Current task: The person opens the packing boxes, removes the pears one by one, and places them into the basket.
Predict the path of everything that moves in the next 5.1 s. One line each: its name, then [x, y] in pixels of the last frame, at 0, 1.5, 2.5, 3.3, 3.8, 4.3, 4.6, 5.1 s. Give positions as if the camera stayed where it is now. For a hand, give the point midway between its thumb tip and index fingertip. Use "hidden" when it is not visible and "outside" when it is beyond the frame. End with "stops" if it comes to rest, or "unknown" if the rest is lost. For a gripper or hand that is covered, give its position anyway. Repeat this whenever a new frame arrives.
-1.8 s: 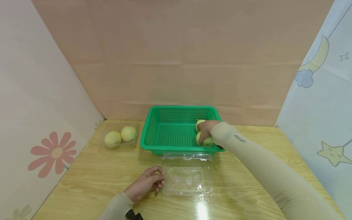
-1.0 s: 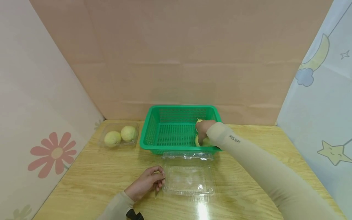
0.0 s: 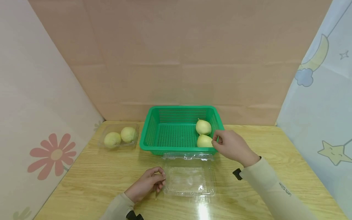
clear plastic clamshell box: [189, 177] [194, 178] [222, 179] [250, 177] [256, 172] [254, 167] [247, 160] [244, 154]
right hand: [218, 145] [219, 176] [245, 177] [271, 175] [282, 174] [276, 164] [270, 155] [266, 147]

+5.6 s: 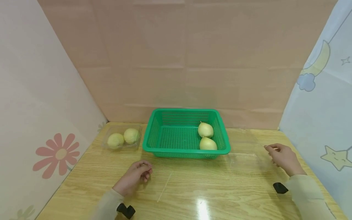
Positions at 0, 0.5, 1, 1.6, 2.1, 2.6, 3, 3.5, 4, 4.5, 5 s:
clear plastic clamshell box: [123, 138] [123, 138] [123, 138] [122, 140] [123, 147] [126, 155] [127, 158] [129, 165] [142, 171] [161, 176] [175, 178]
pale yellow pear: [131, 136] [131, 136] [131, 136] [131, 138] [132, 147] [135, 156] [136, 158] [137, 167] [152, 171] [171, 174] [185, 175]
pale yellow pear: [115, 141] [115, 141] [115, 141] [115, 142] [115, 149] [118, 155] [119, 158] [120, 163] [133, 169] [151, 177] [165, 179]
left hand: [153, 168] [111, 147] [102, 145] [101, 146] [101, 150] [104, 156] [104, 159] [108, 161] [120, 168] [139, 180] [154, 185]
right hand: [273, 148] [273, 149] [257, 153] [243, 160] [241, 163] [238, 166] [238, 166] [238, 166] [236, 168] [222, 177] [209, 184]

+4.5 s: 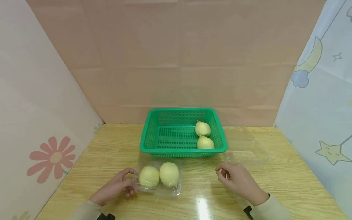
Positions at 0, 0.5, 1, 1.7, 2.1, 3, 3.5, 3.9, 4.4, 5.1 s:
clear plastic clamshell box: [159, 177] [174, 177] [184, 178] [186, 178] [187, 178] [188, 177] [188, 177] [188, 177] [187, 178] [185, 178]
pale yellow pear: [169, 174] [183, 174] [192, 173] stops
pale yellow pear: [149, 177] [163, 179] [174, 180] stops
left hand: [137, 181] [152, 185] [162, 186] [164, 189] [164, 190] [165, 194] [166, 193] [166, 191] stops
right hand: [220, 175] [207, 183] [191, 193] [173, 194] [172, 194] [168, 197] [169, 199] [168, 193] [182, 194] [195, 192]

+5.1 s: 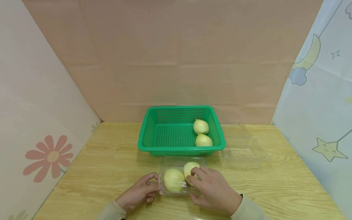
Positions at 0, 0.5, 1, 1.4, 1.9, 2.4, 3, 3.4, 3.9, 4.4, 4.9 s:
pale yellow pear: [192, 172] [192, 172] [192, 172] [192, 172] [191, 174] [190, 173] [190, 173] [194, 175] [206, 177] [220, 169] [223, 151]
left hand: [162, 189] [161, 189] [161, 190] [160, 190] [160, 188] [162, 181] stops
right hand: [194, 190] [201, 181] [201, 178] [206, 170] [195, 176] [192, 175] [191, 174] [194, 175] [206, 179] [220, 171] [224, 152]

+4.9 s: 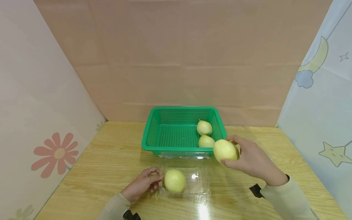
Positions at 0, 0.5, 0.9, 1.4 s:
pale yellow pear: [226, 152] [212, 132] [197, 124] [188, 123]
right hand: [227, 153] [214, 132] [199, 124] [190, 124]

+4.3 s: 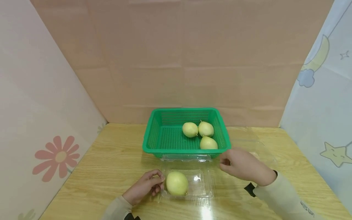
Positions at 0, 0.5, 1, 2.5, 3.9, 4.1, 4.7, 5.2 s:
pale yellow pear: [177, 183] [177, 183] [176, 183] [176, 183] [222, 182] [232, 170] [216, 139] [194, 133]
right hand: [226, 170] [200, 186] [180, 188] [176, 187] [224, 185] [234, 171] [219, 140] [196, 134]

